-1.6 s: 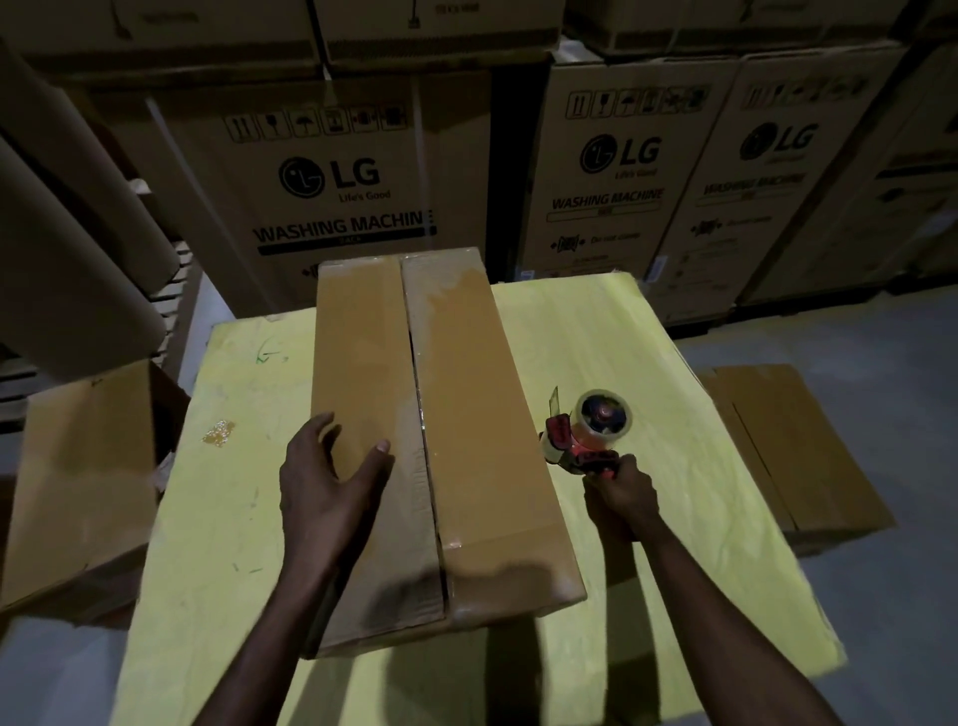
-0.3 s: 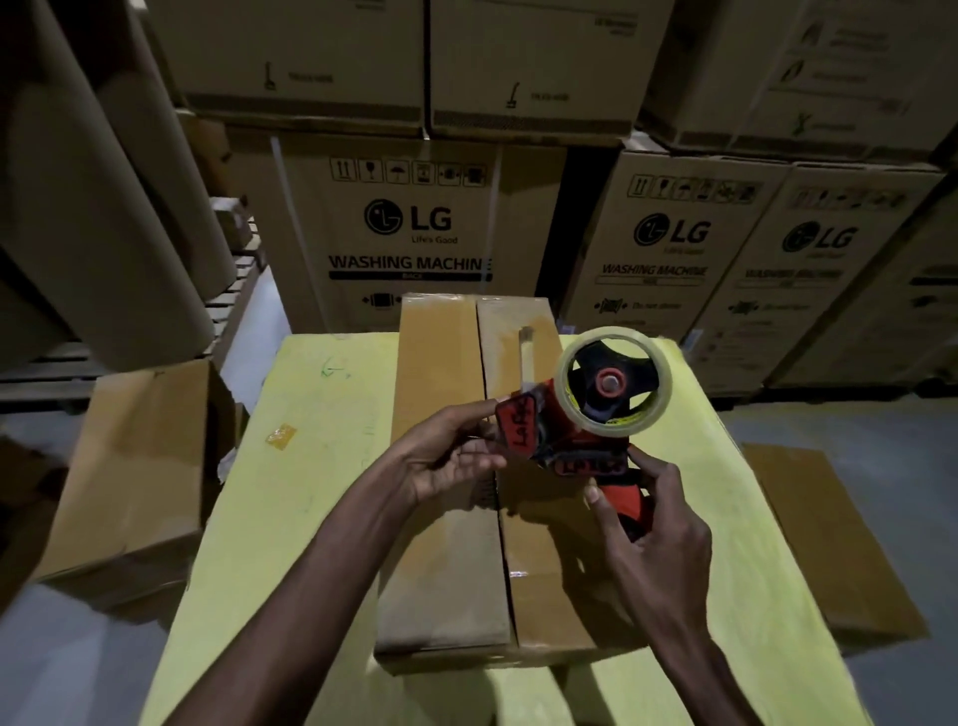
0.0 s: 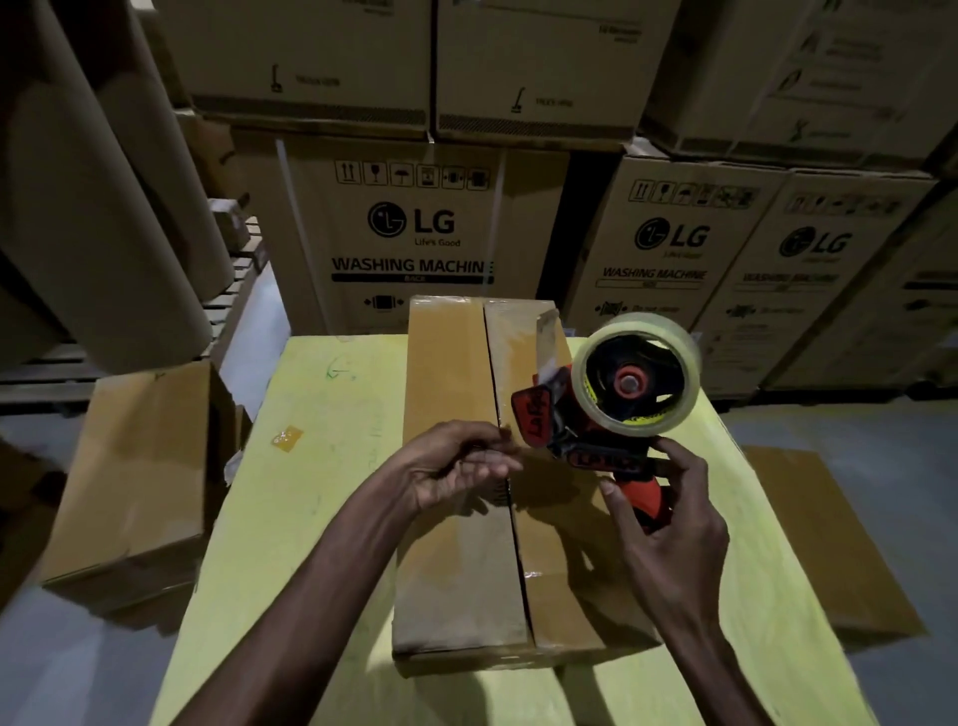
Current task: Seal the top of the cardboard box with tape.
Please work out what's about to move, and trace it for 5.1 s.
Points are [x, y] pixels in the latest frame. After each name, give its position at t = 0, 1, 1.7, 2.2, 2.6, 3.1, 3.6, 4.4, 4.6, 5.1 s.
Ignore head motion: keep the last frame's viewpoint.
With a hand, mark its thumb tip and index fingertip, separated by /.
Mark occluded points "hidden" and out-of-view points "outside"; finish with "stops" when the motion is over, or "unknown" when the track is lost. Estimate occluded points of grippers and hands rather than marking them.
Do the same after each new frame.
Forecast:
red tape dispenser with clear tape roll: [611, 416] [526, 285] [537, 301] [523, 301] [517, 304] [514, 305] [502, 304] [507, 355] [510, 357] [509, 367]
left hand: [503, 444]/[517, 456] [476, 295]/[475, 304] [489, 277]/[479, 286] [482, 288]/[477, 290] [478, 295]/[478, 301] [487, 278]/[483, 292] [492, 308]/[485, 320] [500, 309]/[500, 307] [498, 345]/[516, 329] [484, 371]/[509, 367]
right hand: [601, 490]/[654, 444] [519, 308]/[527, 328] [524, 334]/[528, 342] [509, 337]/[518, 345] [504, 341]/[513, 348] [501, 339]/[512, 347] [495, 326]/[512, 336] [505, 383]/[522, 397] [502, 386]/[519, 402] [498, 399]/[517, 412]

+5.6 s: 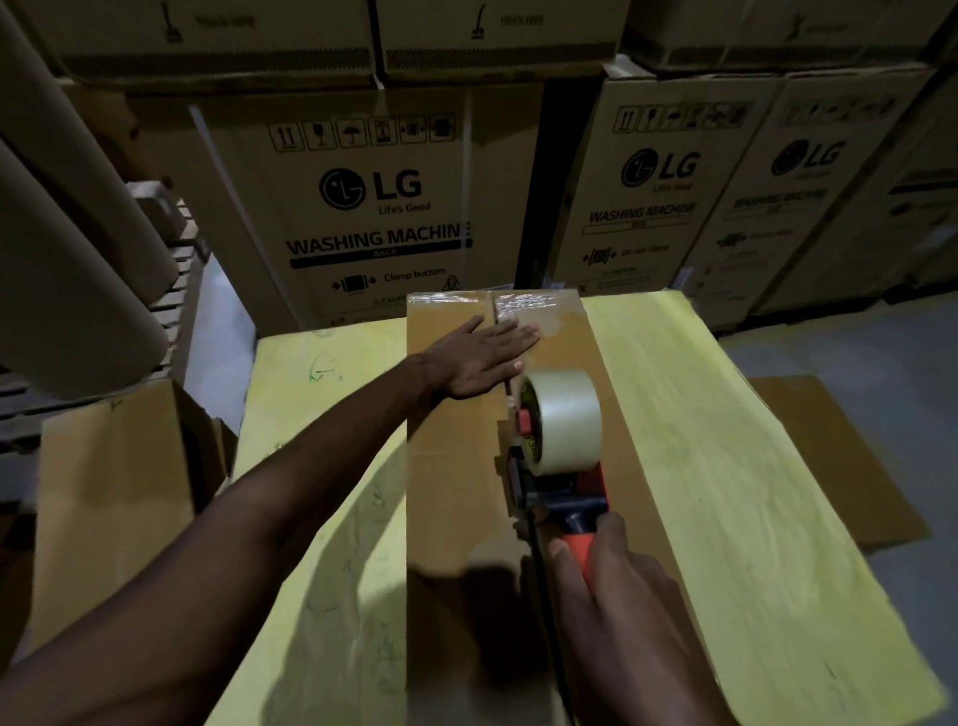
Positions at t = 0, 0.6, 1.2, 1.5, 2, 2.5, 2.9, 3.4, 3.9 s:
long brown cardboard box: [527, 486] [527, 486] [527, 486] [527, 486] [520, 462] [523, 415] [526, 406] [526, 408] [534, 412]
red tape dispenser with clear tape roll: [560, 467] [554, 493] [579, 601] [567, 597] [569, 600] [576, 528] [575, 474] [566, 487] [593, 608]
left hand: [521, 362]/[533, 330] [508, 466]/[532, 450] [513, 468]/[544, 431] [502, 538]/[546, 492] [490, 711]/[485, 568] [563, 700]/[525, 515] [549, 575]/[522, 423] [512, 422]/[534, 402] [526, 429]/[546, 406]
right hand: [557, 526]/[579, 531] [557, 550]/[573, 546] [579, 666]/[601, 670] [576, 672]/[596, 654] [580, 676]/[598, 684] [580, 587]/[598, 592] [587, 525]/[603, 532] [571, 546]/[589, 557] [599, 687]/[621, 697]

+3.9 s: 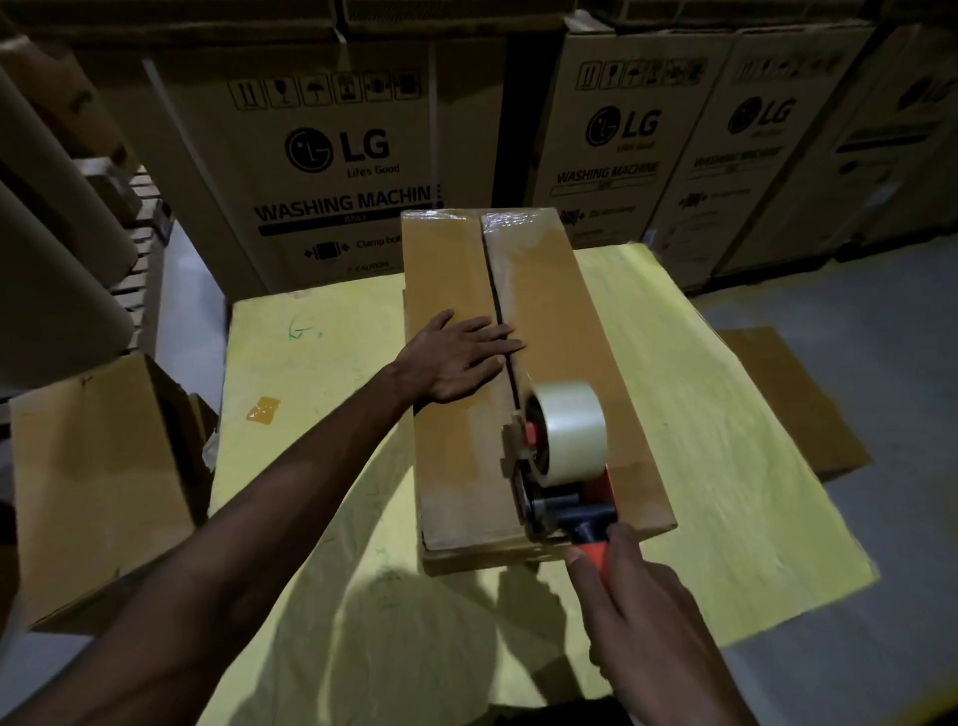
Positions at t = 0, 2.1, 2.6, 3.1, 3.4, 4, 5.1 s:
long brown cardboard box: [512, 371] [531, 326] [530, 322] [530, 317] [529, 314] [532, 308] [530, 319]
red tape dispenser with clear tape roll: [566, 479] [620, 424] [616, 430] [630, 495] [606, 510] [593, 520] [768, 446]
left hand: [502, 357]/[521, 338] [565, 453]/[573, 425] unknown
right hand: [573, 537]/[592, 549] [640, 475]/[649, 501] [630, 480]/[643, 504] [629, 559]/[633, 558] [603, 567]/[614, 561] [577, 555]/[566, 570] [748, 467]/[730, 486]

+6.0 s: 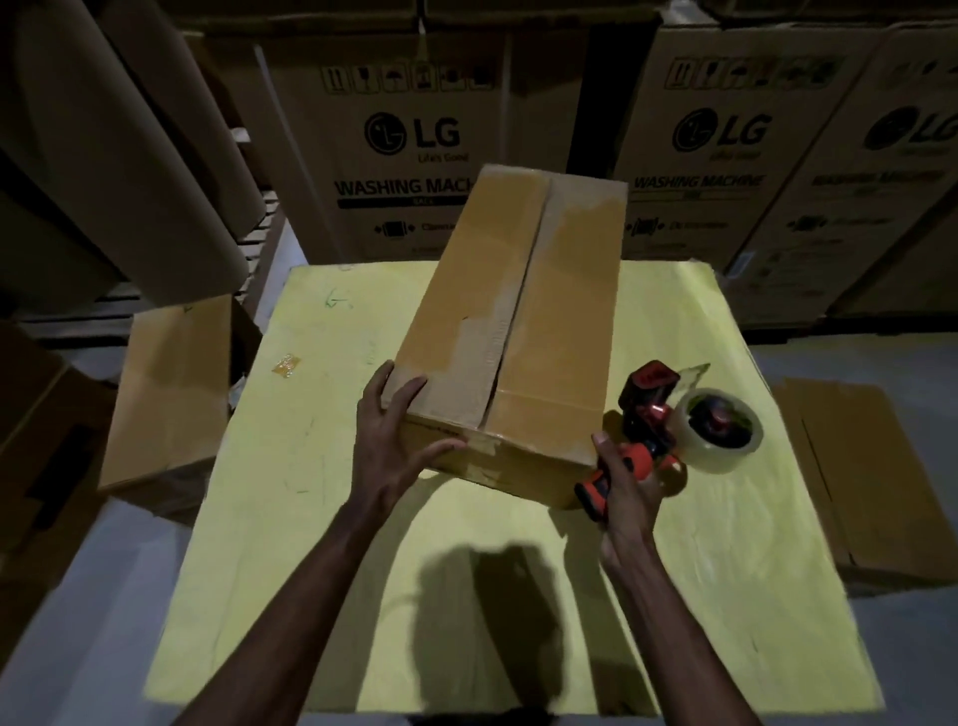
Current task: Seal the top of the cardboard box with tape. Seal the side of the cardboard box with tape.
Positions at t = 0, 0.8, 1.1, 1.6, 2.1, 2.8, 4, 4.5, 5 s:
long brown cardboard box: [516, 329] [546, 347] stops
red tape dispenser with clear tape roll: [666, 428] [650, 434] [540, 421] [511, 405] [378, 342] [399, 332] [400, 360] [393, 362] [375, 374]
left hand: [462, 440]/[424, 381] [371, 374]/[387, 362] [412, 331]/[456, 376] [402, 450]/[414, 427] [350, 360]/[366, 341] [344, 338]/[338, 321] [362, 364]/[366, 359] [375, 353]/[369, 371] [346, 375]/[342, 389]
right hand: [599, 435]/[609, 437] [576, 493]/[588, 483] [491, 518]/[506, 484] [476, 516]/[488, 475] [396, 409]/[403, 392] [419, 387]/[433, 374] [417, 420]/[434, 409] [416, 412]/[432, 413] [404, 399]/[427, 404]

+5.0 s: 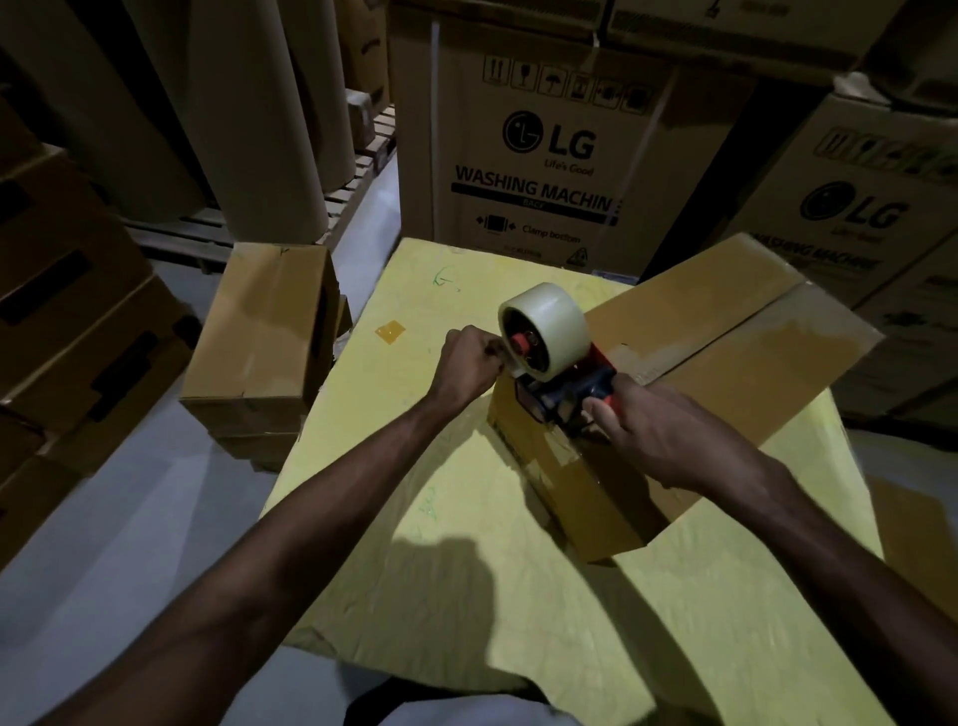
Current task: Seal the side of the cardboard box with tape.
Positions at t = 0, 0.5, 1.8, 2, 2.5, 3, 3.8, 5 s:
red tape dispenser with clear tape roll: [557, 367] [618, 448] [676, 539] [685, 564] [695, 580] [733, 641] [658, 610] [683, 612]
left hand: [488, 357]/[493, 370] [515, 345]/[499, 370] [577, 452]/[570, 396] [583, 458]/[573, 398] [603, 483]/[617, 434] [612, 486]/[614, 433] [630, 538]/[657, 506] [646, 555]/[663, 508]
right hand: [586, 398]/[599, 408] [667, 501]/[671, 500] [729, 619]/[744, 604] [739, 652]/[751, 634] [749, 678]/[759, 649] outside [645, 677]/[663, 638] [680, 684]/[684, 692]

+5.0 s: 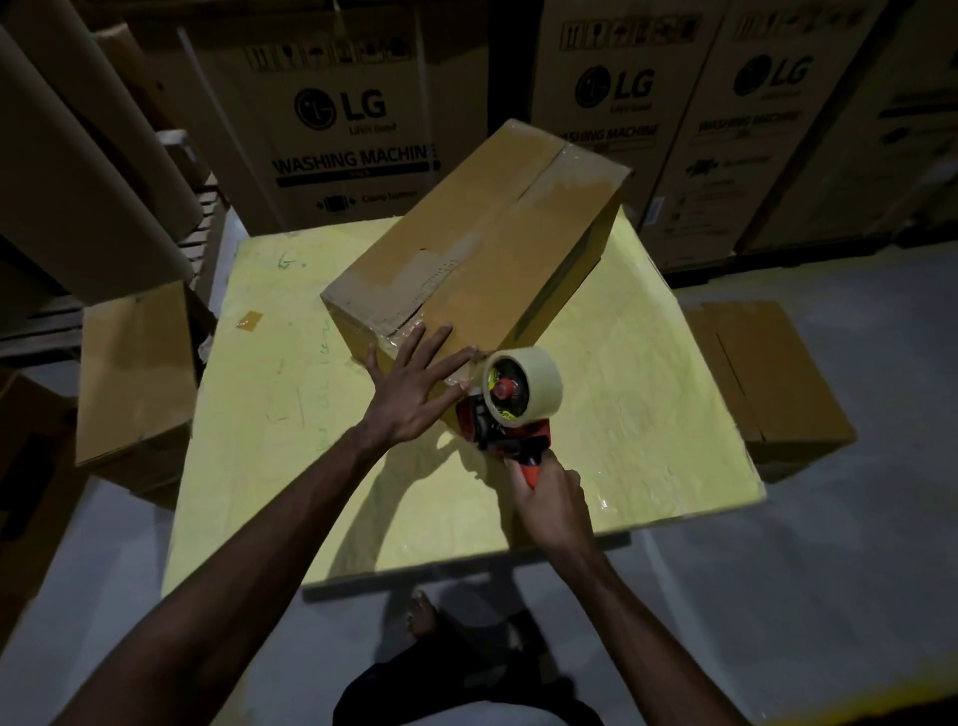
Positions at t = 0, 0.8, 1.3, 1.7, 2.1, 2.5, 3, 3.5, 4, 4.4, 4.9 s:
red tape dispenser with clear tape roll: [509, 413] [577, 379] [573, 399] [571, 390] [562, 395] stops
left hand: [464, 382]/[470, 346] [471, 388]/[465, 347] [465, 399]/[457, 348] [474, 414]/[464, 351] [384, 344]/[386, 314] [374, 334]/[373, 325] [388, 343]/[393, 337] [369, 330]/[376, 323] [324, 303]/[338, 280] [305, 295]/[342, 281] [332, 309]/[348, 298]
right hand: [512, 457]/[526, 467] [561, 387]/[559, 414] [557, 425]/[561, 448] [556, 420]/[585, 407] [442, 386]/[447, 355] [435, 371]/[456, 379] [386, 348]/[399, 345] [416, 357]/[427, 345] [433, 371]/[441, 349] [462, 386]/[444, 342] [455, 382]/[449, 352]

